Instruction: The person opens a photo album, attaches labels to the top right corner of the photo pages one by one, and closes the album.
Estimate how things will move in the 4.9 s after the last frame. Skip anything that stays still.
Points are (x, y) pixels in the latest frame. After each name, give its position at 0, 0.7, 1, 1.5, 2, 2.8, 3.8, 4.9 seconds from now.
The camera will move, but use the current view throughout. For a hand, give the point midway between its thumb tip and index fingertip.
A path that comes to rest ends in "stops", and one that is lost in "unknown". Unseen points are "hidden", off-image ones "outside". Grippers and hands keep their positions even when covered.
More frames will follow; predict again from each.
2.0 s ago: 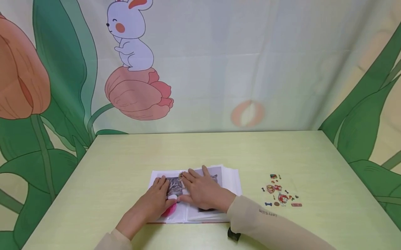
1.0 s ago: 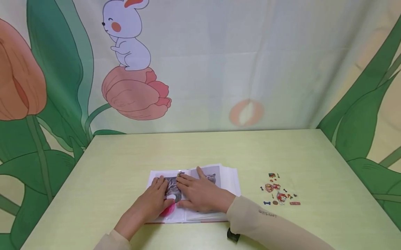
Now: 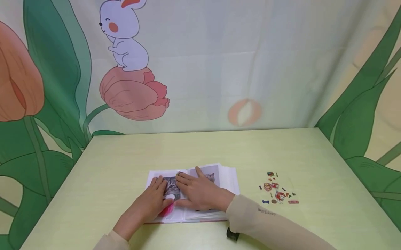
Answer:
right hand: (174, 183) (178, 177) (177, 177) (174, 183) (176, 178) (179, 175) (189, 168) (220, 162)

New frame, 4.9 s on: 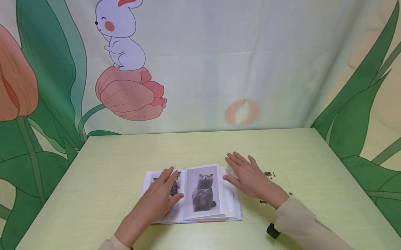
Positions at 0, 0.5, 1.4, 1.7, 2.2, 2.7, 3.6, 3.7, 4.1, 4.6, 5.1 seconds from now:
right hand: (218, 162) (228, 163) (245, 166) (250, 168) (256, 170) (259, 172) (253, 178) stops

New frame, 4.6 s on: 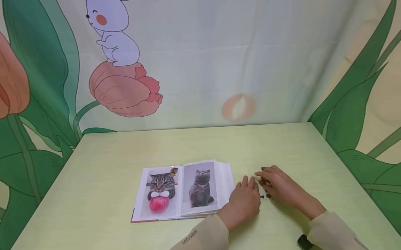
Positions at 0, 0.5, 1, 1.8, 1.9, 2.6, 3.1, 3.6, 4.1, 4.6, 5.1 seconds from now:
pink cartoon puppy sticker: (263, 181) (263, 181) (265, 182) (267, 180) (267, 179) (266, 174) (267, 175) (268, 180) (266, 180) (257, 176) (247, 171)
right hand: (249, 174) (249, 171) (252, 173) (256, 174) (256, 174) (254, 170) (257, 171) (257, 173) (254, 172) (245, 169) (237, 164)

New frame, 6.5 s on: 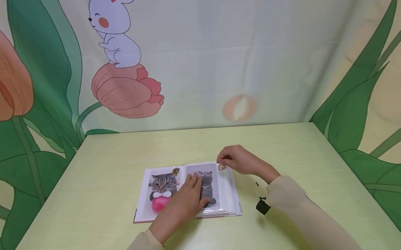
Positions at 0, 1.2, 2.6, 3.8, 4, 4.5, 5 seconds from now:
pink cartoon puppy sticker: (222, 167) (212, 166) stops
right hand: (213, 159) (204, 159) (201, 159) (207, 167) stops

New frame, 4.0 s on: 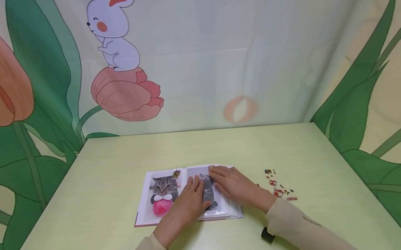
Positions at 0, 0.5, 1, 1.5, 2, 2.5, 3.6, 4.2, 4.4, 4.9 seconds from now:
right hand: (206, 172) (205, 173) (207, 172) (204, 174) (207, 171) (203, 175) (203, 175) (208, 171) (209, 171) (216, 166)

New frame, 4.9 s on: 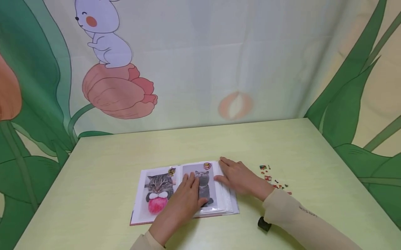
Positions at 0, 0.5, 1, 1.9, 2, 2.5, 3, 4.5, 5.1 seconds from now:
left hand: (198, 181) (199, 182) (209, 189) (209, 190) (209, 190) (208, 188) (207, 187) (177, 171) (162, 176)

